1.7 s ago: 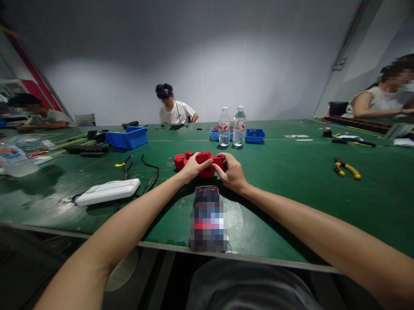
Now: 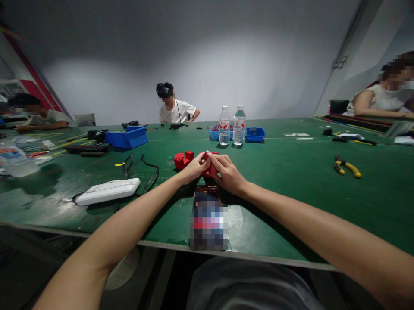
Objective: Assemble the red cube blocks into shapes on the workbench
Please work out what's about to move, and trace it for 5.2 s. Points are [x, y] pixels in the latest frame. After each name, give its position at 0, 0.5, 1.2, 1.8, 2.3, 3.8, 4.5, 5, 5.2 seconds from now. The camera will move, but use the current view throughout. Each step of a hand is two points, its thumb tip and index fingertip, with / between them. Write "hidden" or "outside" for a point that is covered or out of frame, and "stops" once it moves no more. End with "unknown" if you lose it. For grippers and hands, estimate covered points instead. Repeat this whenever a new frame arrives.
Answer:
left hand: [213, 158]/[215, 155] [211, 160]/[216, 156] [210, 151]/[214, 157] [210, 150]/[213, 159] [207, 149]/[215, 156] [218, 166]/[216, 163] [217, 162]/[215, 165] [208, 150]/[212, 158] [214, 155]/[215, 159]
right hand: [212, 171]/[207, 152] [211, 173]/[205, 160] [206, 175]/[200, 160] [204, 174]/[199, 158] [206, 174]/[209, 148] stops

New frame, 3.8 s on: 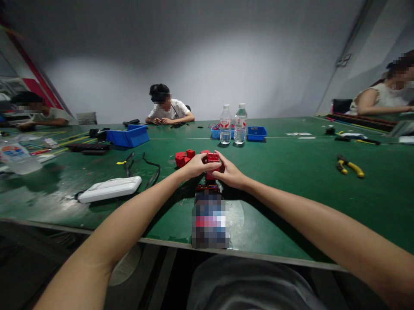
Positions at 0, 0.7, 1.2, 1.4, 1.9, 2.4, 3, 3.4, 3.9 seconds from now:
red notched block body: [212, 166] [211, 166] [212, 162] [212, 161] [212, 157] [213, 155] [221, 152] [212, 159] [217, 159]
small red block piece: [213, 159] [212, 159] [210, 158] [212, 157] [211, 155] [214, 155] [224, 151] [214, 159] [220, 159]
left hand: [219, 164]/[218, 162] [219, 160]/[216, 164] [210, 149]/[213, 157] [216, 153]/[216, 157] [219, 159]/[208, 152] [221, 165]/[209, 144] [219, 159]/[212, 145] [219, 161]/[209, 147] [215, 147]/[209, 147]
right hand: [209, 172]/[213, 150] [209, 170]/[213, 149] [209, 173]/[209, 150] [209, 174]/[210, 150] [210, 170]/[211, 151] [215, 169]/[211, 152] [217, 160]/[220, 152] [210, 171]/[207, 159] [212, 167]/[212, 156]

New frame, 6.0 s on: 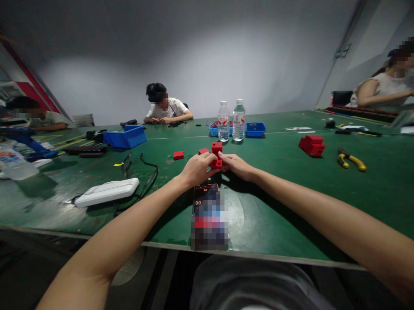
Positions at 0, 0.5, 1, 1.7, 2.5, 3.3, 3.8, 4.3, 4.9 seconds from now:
red notched block body: [217, 156] [215, 162] [212, 164] stops
left hand: [219, 170]/[216, 163] [210, 161]/[206, 167] [215, 166]/[215, 166] stops
right hand: [219, 154]/[217, 165] [215, 163]/[211, 166] [213, 167]/[209, 166] [213, 168]/[207, 168] stops

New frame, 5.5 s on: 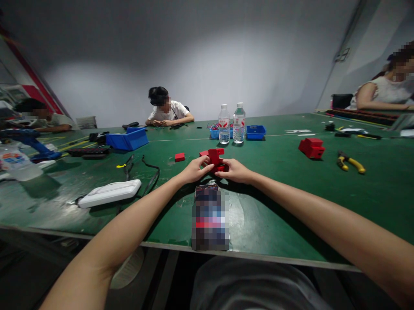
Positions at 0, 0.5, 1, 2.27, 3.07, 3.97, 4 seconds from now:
red notched block body: [216, 161] [226, 160] [212, 160] [204, 165] [203, 165] [192, 159] [190, 158]
small red block piece: [203, 153] [203, 153] [203, 153] [203, 153] [203, 153] [216, 159] [216, 159]
left hand: [215, 167]/[215, 163] [218, 169]/[221, 160] [217, 165]/[210, 154] [212, 161]/[208, 158] [205, 159]/[205, 156] [195, 155]/[194, 154] [193, 155]/[192, 154]
right hand: [215, 175]/[211, 166] [219, 175]/[217, 166] [215, 173]/[212, 163] [215, 178]/[209, 167] [217, 177]/[211, 177] [218, 170]/[215, 157] [218, 170]/[215, 157]

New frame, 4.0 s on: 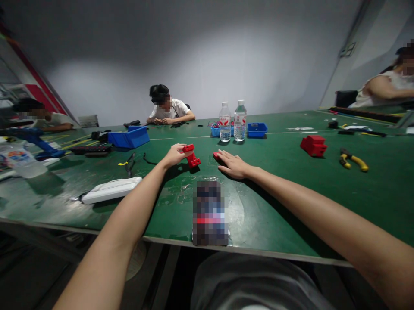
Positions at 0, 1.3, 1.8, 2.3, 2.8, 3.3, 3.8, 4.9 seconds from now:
red notched block body: [191, 156] [214, 165] stops
small red block piece: [217, 156] [226, 164] [225, 163] [226, 162] [225, 160] [224, 160] [225, 158] [227, 158]
left hand: [194, 152]/[193, 151] [215, 162]/[217, 162] [217, 168]/[219, 160] stops
right hand: [219, 168]/[216, 155] [223, 170]/[220, 161] [228, 150]/[222, 156] [225, 154]/[224, 156] [220, 167]/[219, 164] [219, 166]/[218, 163] [217, 165]/[222, 152] [220, 164]/[219, 159]

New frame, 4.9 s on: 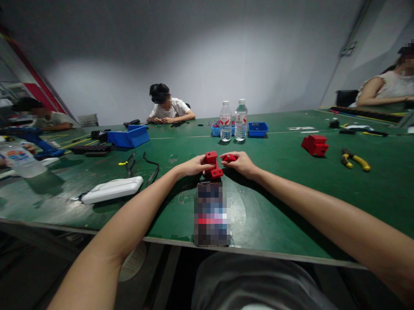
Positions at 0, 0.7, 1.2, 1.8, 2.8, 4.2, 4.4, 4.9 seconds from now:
small red block piece: [229, 158] [230, 156] [230, 157] [227, 154] [223, 160] [217, 159] stops
right hand: [221, 164]/[220, 159] [224, 158]/[225, 156] [221, 159]/[222, 158] [222, 153]/[225, 159] [221, 166]/[218, 153] [218, 166]/[211, 155] [217, 169]/[211, 154] [220, 168]/[209, 157]

